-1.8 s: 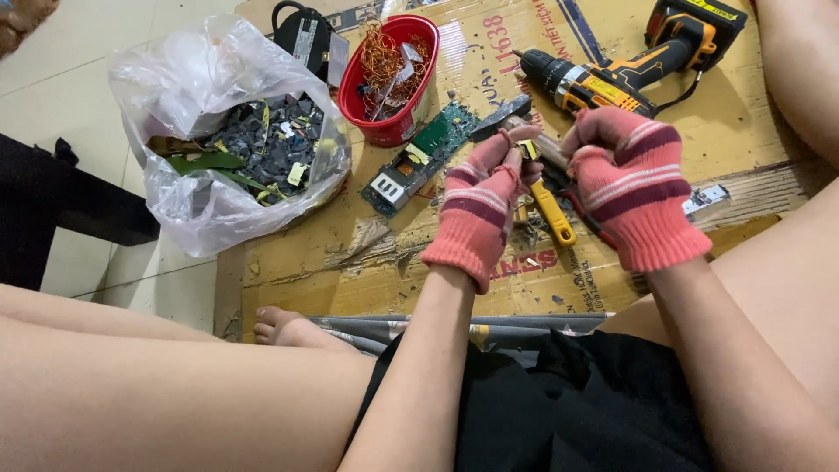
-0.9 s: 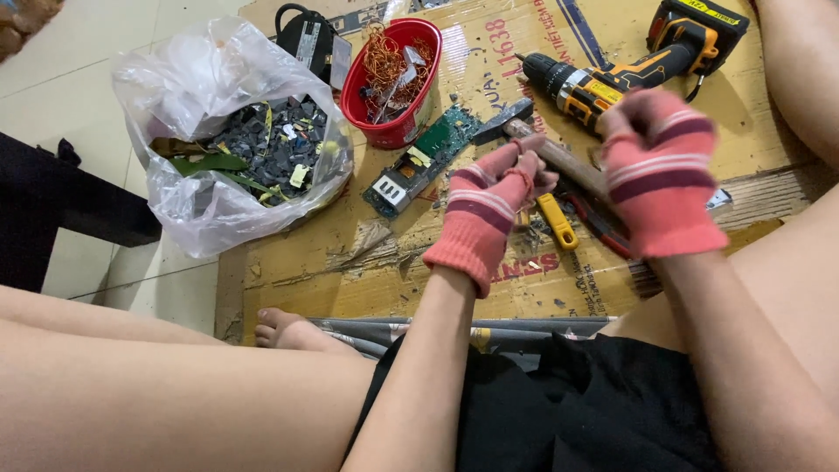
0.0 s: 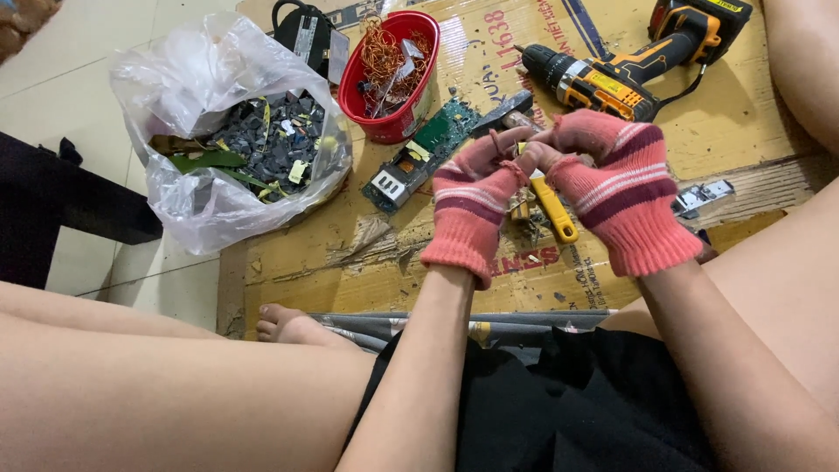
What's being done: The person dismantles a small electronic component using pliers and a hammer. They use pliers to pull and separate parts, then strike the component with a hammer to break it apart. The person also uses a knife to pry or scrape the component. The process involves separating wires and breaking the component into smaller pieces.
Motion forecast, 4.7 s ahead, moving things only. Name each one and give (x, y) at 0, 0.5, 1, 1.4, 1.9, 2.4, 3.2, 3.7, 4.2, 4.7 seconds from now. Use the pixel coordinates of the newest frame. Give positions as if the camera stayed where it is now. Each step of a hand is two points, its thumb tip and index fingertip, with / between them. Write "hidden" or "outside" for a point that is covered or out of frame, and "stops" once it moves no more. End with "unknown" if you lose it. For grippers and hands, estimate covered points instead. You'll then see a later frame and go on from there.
left hand: (536, 158)/(531, 136) (551, 152)/(543, 132) (526, 157)/(532, 135) (522, 145)/(524, 138) (527, 149)/(515, 113) (530, 161)/(522, 118) (529, 152)/(513, 104) (518, 161)/(512, 102) (530, 155)/(505, 97) (523, 144)/(513, 122)
right hand: (533, 152)/(535, 154) (543, 153)/(551, 145) (686, 79)/(682, 87) (567, 126)/(563, 147) (538, 146)/(536, 140) (541, 147)/(549, 155) (527, 147)/(527, 141) (529, 156)/(539, 159) (546, 136)/(543, 144) (530, 150)/(538, 132)

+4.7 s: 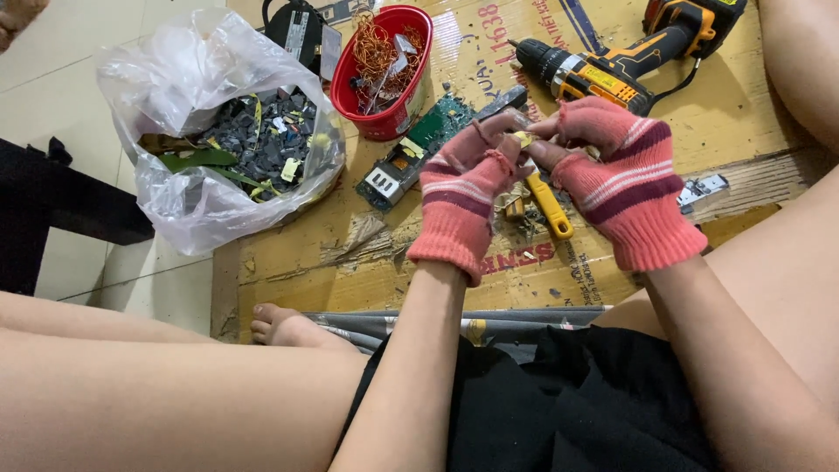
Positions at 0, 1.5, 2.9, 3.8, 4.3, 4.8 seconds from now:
small black transformer with yellow tape: (522, 140) (521, 143) (520, 157) stops
left hand: (520, 139)/(510, 118) (506, 132)/(513, 135) (508, 138)/(526, 155) (508, 138)/(516, 161) (513, 137)/(516, 154) (514, 139)/(522, 155)
right hand: (527, 145)/(536, 126) (533, 134)/(525, 141) (536, 149)/(534, 154) (537, 154)/(532, 154) (540, 136)/(529, 146) (543, 146)/(545, 148)

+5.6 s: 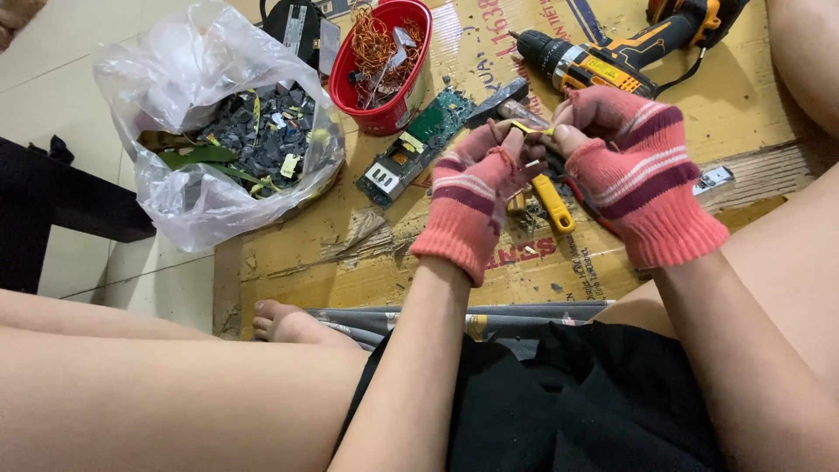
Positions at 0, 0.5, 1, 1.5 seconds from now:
small black transformer with yellow tape: (523, 136) (540, 174) (536, 150) (540, 150)
left hand: (517, 135)/(520, 127) (540, 187)/(545, 175) (524, 139)/(543, 129) (532, 148)/(532, 146)
right hand: (564, 133)/(557, 135) (629, 87)/(616, 80) (553, 150)/(548, 139) (559, 155)/(558, 148)

